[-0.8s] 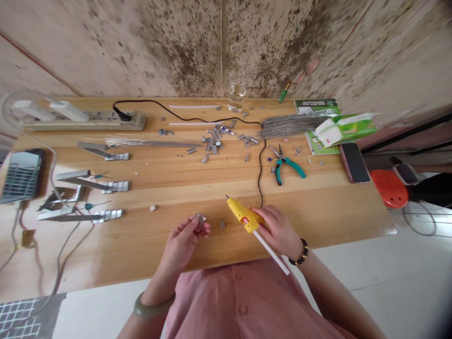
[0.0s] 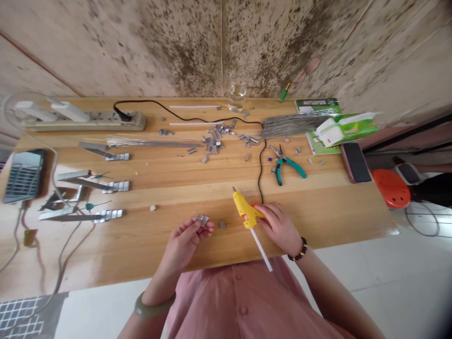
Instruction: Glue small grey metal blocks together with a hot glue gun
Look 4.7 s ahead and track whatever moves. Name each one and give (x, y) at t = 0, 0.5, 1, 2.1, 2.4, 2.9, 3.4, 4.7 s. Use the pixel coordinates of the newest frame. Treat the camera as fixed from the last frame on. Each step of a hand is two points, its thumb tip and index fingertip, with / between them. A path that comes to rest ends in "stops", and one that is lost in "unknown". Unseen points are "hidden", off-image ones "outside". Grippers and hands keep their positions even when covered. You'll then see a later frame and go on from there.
glued cluster of grey metal blocks: (203, 220) (207, 220) (224, 225) (233, 239) (233, 240) (237, 248) (236, 245) (222, 234)
left hand: (201, 223)/(205, 221) (210, 225)/(211, 213) (225, 235)/(224, 220) (236, 245)/(240, 234) (239, 250)/(239, 240) (242, 259)/(240, 247) (236, 250)/(240, 238) (224, 242)/(223, 230)
right hand: (261, 217)/(253, 207) (263, 214)/(251, 204) (247, 228)/(241, 226) (239, 237)/(240, 241) (238, 240)/(239, 244) (244, 251)/(243, 256) (241, 246)/(241, 245) (234, 224)/(234, 227)

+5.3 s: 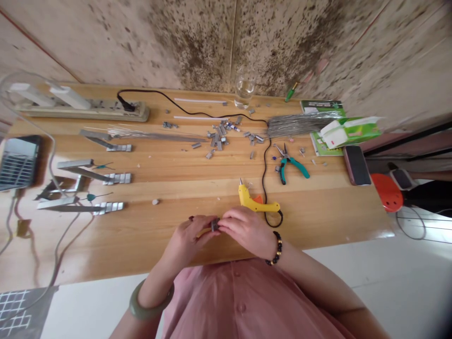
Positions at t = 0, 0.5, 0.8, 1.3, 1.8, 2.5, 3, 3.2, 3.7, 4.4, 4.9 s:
glued cluster of grey metal blocks: (215, 225) (217, 233) (218, 237) (222, 248) (223, 250) (223, 255) (227, 259) (226, 257) (227, 254) (212, 229) (209, 221)
left hand: (218, 232)/(216, 220) (221, 241)/(221, 234) (223, 246)/(222, 244) (223, 259)/(225, 247) (227, 263)/(227, 249) (230, 272)/(227, 256) (230, 273)/(230, 255) (229, 271)/(229, 254) (232, 268)/(231, 252) (214, 236)/(213, 224) (208, 224)/(209, 218)
right hand: (218, 229)/(218, 228) (222, 236)/(220, 235) (224, 242)/(221, 243) (228, 247)/(224, 248) (228, 258)/(223, 257) (229, 261)/(225, 263) (234, 256)/(230, 257) (232, 259)/(228, 259) (233, 257)/(228, 258) (258, 211)/(247, 200) (261, 211)/(254, 198)

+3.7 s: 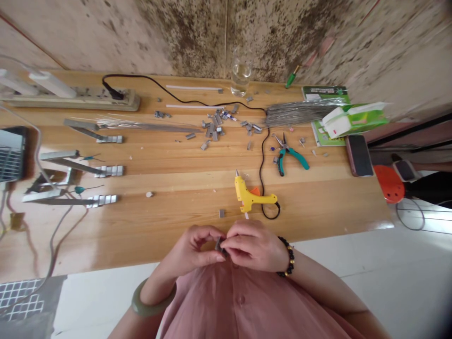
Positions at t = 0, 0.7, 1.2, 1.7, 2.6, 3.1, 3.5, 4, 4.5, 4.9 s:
yellow hot glue gun: (246, 196) (244, 195) (246, 194) (251, 196) (230, 225) (228, 223) stops
glued cluster of grey metal blocks: (221, 246) (207, 222) (204, 214) (201, 213) stops
left hand: (225, 260)/(225, 244) (209, 228)/(208, 216) (203, 216)/(205, 210) (196, 218)/(197, 210) stops
right hand: (226, 249)/(222, 250) (255, 204)/(243, 192) (257, 203)/(250, 190) (263, 203)/(254, 188) (239, 230)/(228, 218) (237, 228)/(226, 216) stops

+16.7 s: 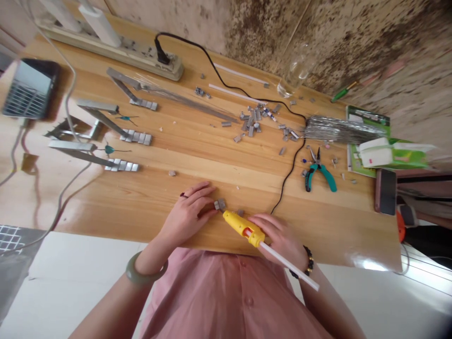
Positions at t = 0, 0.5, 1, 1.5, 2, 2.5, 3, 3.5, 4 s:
yellow hot glue gun: (246, 229) (248, 229) (270, 222) (278, 226) (281, 227) (280, 225) (281, 220) (269, 209) (266, 207)
glued cluster of grey metal blocks: (220, 204) (220, 204) (220, 203) (219, 203) (219, 196) (219, 195) (219, 194) stops
left hand: (215, 208)/(215, 205) (215, 208)/(215, 205) (214, 208)/(215, 204) (211, 204)/(214, 203) (213, 199)/(211, 196) (216, 200)/(216, 197) (216, 199)/(216, 195) (213, 198)/(217, 189) (214, 199)/(216, 191)
right hand: (256, 233)/(247, 220) (258, 234)/(248, 220) (274, 229)/(271, 216) (281, 232)/(279, 219) (285, 234)/(284, 221) (285, 232)/(282, 219) (288, 229)/(285, 215) (282, 222)/(275, 205) (279, 218)/(273, 203)

